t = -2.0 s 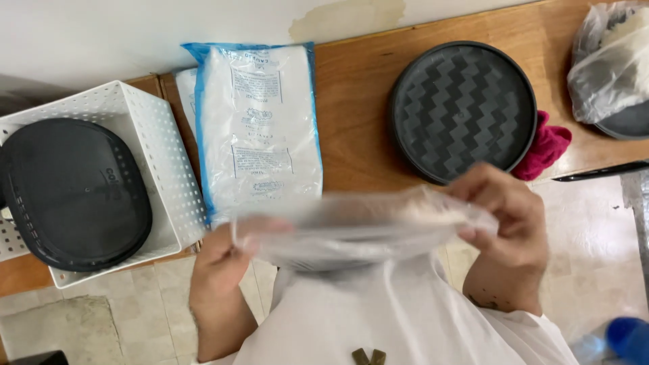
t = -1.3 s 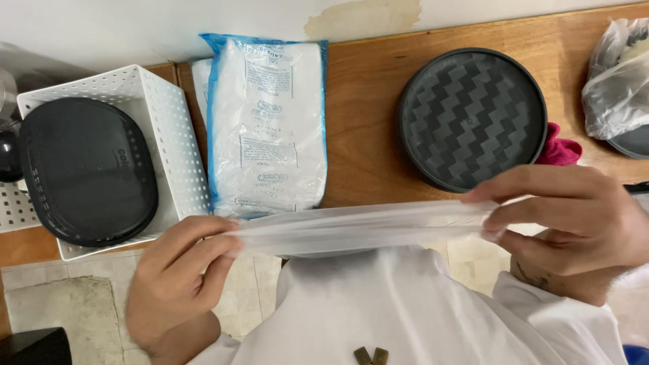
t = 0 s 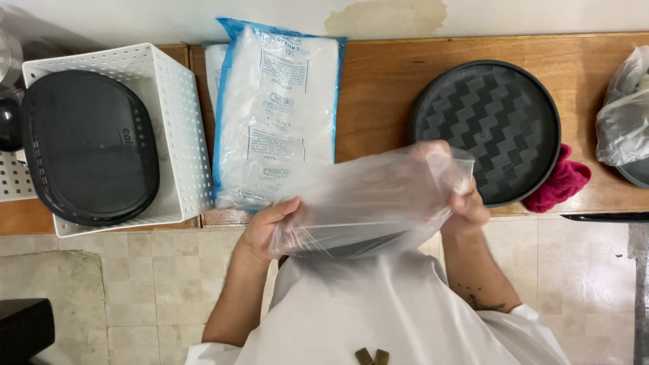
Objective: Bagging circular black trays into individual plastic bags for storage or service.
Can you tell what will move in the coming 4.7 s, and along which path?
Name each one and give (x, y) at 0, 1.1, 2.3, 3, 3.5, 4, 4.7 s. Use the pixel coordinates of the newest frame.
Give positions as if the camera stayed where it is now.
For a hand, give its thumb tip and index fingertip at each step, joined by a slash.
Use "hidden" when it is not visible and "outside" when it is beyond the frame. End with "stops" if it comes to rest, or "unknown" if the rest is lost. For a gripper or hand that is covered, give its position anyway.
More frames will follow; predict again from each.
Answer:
round black tray: (345, 243) (352, 245) (394, 250) (400, 258) (410, 265) (392, 255) (362, 251)
clear plastic bag: (365, 205) (351, 222) (379, 228) (389, 235) (398, 238) (384, 229) (359, 234)
left hand: (295, 206)/(310, 213) (311, 206)/(329, 224) unknown
right hand: (447, 200)/(414, 156) (377, 182)/(369, 181) (368, 205)/(358, 201) (385, 196)/(376, 202) (398, 200)/(404, 188) (403, 241)/(415, 194) (370, 222)/(366, 222)

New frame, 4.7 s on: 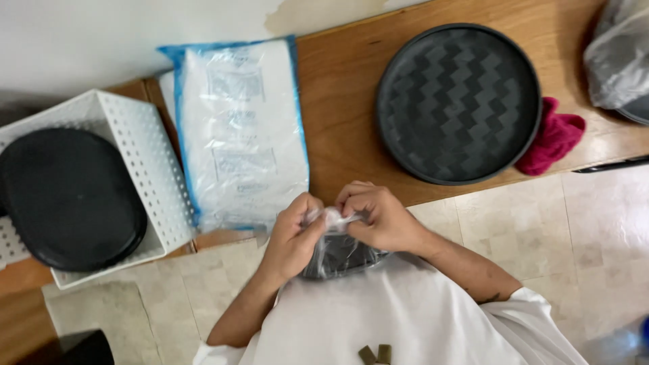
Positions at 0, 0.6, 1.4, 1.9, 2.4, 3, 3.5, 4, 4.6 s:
round black tray: (343, 258) (345, 256) (332, 257) (330, 250) (306, 253) (221, 179) (36, 188) (64, 201) (74, 201)
clear plastic bag: (337, 241) (341, 241) (335, 244) (333, 244) (311, 247) (220, 181) (61, 173) (63, 198) (68, 198)
left hand: (326, 206)/(315, 225) (323, 208)/(314, 222) (308, 204)/(294, 219) (298, 267)/(300, 234) (255, 265)/(273, 256) (207, 282)/(156, 259) (135, 267)/(79, 261) (79, 265)/(37, 284) (218, 269)/(217, 269)
right hand: (349, 225)/(345, 226) (351, 226)/(345, 230) (352, 239)/(350, 235) (378, 268)/(360, 235) (325, 267)/(287, 251) (273, 203)/(269, 169) outside (112, 314)/(109, 301) (242, 239)/(237, 237)

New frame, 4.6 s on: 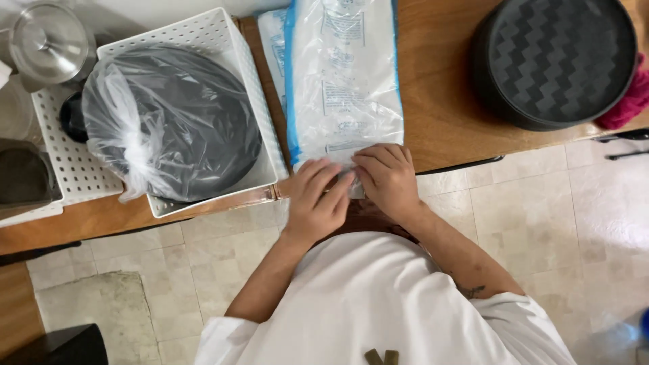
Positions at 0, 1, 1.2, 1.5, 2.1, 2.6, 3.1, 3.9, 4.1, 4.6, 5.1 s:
clear plastic bag: hidden (430, 195) (407, 219) (409, 216) (437, 212) (540, 187) (594, 192) (578, 214) (557, 200) (570, 167) (563, 196)
left hand: (346, 183)/(356, 176) (345, 192)/(356, 192) (324, 194)/(342, 188) (340, 186)/(353, 191) (477, 248)/(483, 182) (523, 159)/(529, 154) (590, 192)/(585, 157) (577, 218)/(567, 207) (526, 170)/(553, 153) (528, 186)/(527, 183) (507, 166)/(519, 164)
right hand: (358, 162)/(355, 159) (479, 180)/(518, 137) (483, 228)/(485, 193) (533, 183)/(530, 186) (480, 210)/(476, 209) (589, 167)/(593, 154) (613, 176)/(612, 172) (605, 212)/(598, 209) (579, 208)/(589, 201) (611, 154)/(615, 165) (593, 206)/(605, 188)

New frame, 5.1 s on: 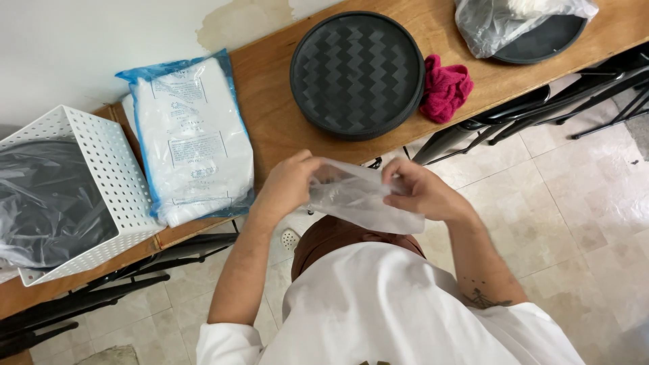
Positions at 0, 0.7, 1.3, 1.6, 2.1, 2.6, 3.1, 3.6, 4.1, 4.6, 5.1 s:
clear plastic bag: (360, 198) (357, 201) (364, 198) (339, 206) (331, 218) (314, 200) (340, 221) (315, 256) (262, 274) (205, 275) (210, 242)
round black zigzag-patterned tray: (357, 73) (358, 74) (231, 86) (232, 117) (339, 136) (333, 198) (353, 211) (317, 254) (261, 272) (211, 272) (216, 238)
smaller plain black tray: hidden hidden (356, 71) (356, 71) (356, 71) (356, 71) (356, 71) (351, 77) (323, 80) (188, 102) (137, 108)
left hand: (310, 181)/(319, 177) (302, 92)/(295, 97) (193, 116)/(173, 121) (199, 152)/(178, 144) (272, 185)/(278, 171) (266, 199)/(257, 173) (298, 233)/(270, 177) (251, 266)/(261, 264) (194, 300)/(190, 317) (134, 293)/(148, 294) (147, 258)/(154, 253)
right hand: (386, 202)/(384, 184) (391, 199)/(385, 189) (397, 184)/(391, 185) (364, 198)/(357, 187) (370, 181)/(363, 161) (381, 212)/(355, 185) (386, 216)/(362, 203) (364, 134)/(363, 129) (326, 135)/(324, 133) (240, 155)/(240, 157) (235, 161)/(228, 151)

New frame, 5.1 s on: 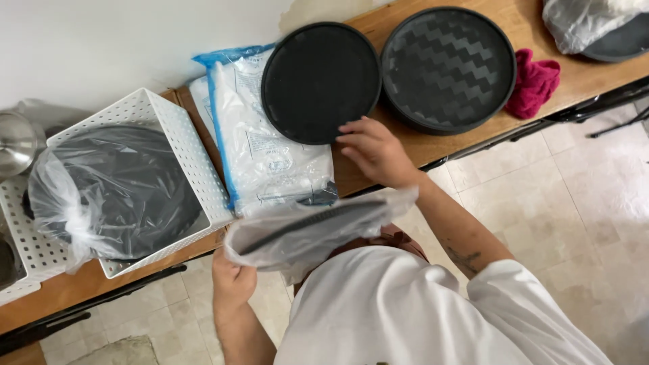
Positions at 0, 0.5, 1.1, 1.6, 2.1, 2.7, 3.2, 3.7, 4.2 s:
clear plastic bag: (314, 233) (321, 194) (346, 209) (363, 162) (284, 157) (320, 158) (305, 144) (296, 145) (331, 171)
round black zigzag-patterned tray: (314, 229) (335, 204) (317, 214) (301, 224) (292, 188) (316, 165) (303, 142) (304, 143) (341, 200)
left hand: (253, 250)/(261, 244) (271, 230)/(280, 210) (333, 224)/(333, 206) (270, 207)/(277, 201) (195, 131)/(217, 135) (249, 142)/(265, 135) (238, 142)/(247, 145) (229, 156)/(232, 169) (292, 196)/(283, 186)
right hand: (345, 150)/(339, 140) (404, 174)/(410, 183) (381, 189)/(387, 203) (486, 189)/(472, 159) (346, 182)/(343, 153) (388, 167)/(379, 150) (395, 190)/(393, 190) (380, 207)/(381, 202) (412, 154)/(391, 145)

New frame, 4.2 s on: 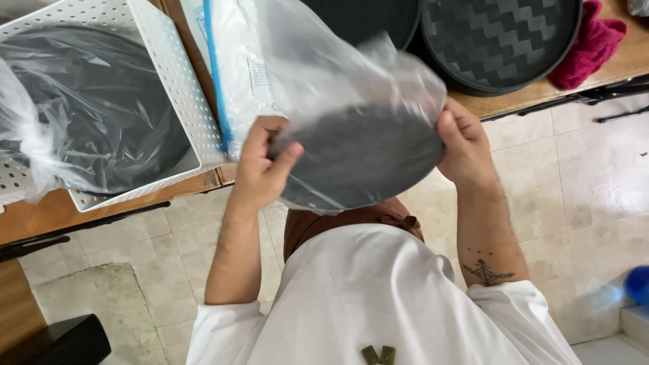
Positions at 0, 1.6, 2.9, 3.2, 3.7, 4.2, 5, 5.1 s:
clear plastic bag: (350, 122) (336, 124) (456, 111) (453, 123) (418, 164) (397, 138) (389, 131) (390, 134)
round black zigzag-patterned tray: (357, 157) (383, 119) (472, 109) (459, 109) (415, 135) (414, 155) (404, 155) (404, 154)
left hand: (302, 146)/(292, 132) (471, 207)/(399, 112) (375, 158)/(333, 168) (316, 215)/(319, 194) (364, 212)/(360, 208) (318, 126)/(348, 121) (387, 111)/(400, 116) (388, 114)/(395, 115)
right hand: (448, 114)/(423, 100) (429, 150)/(374, 126) (576, 91)/(548, 72) (617, 81)/(627, 64) (529, 138)/(496, 146) (457, 48)/(474, 87) (383, 116)/(379, 101) (381, 115)/(377, 100)

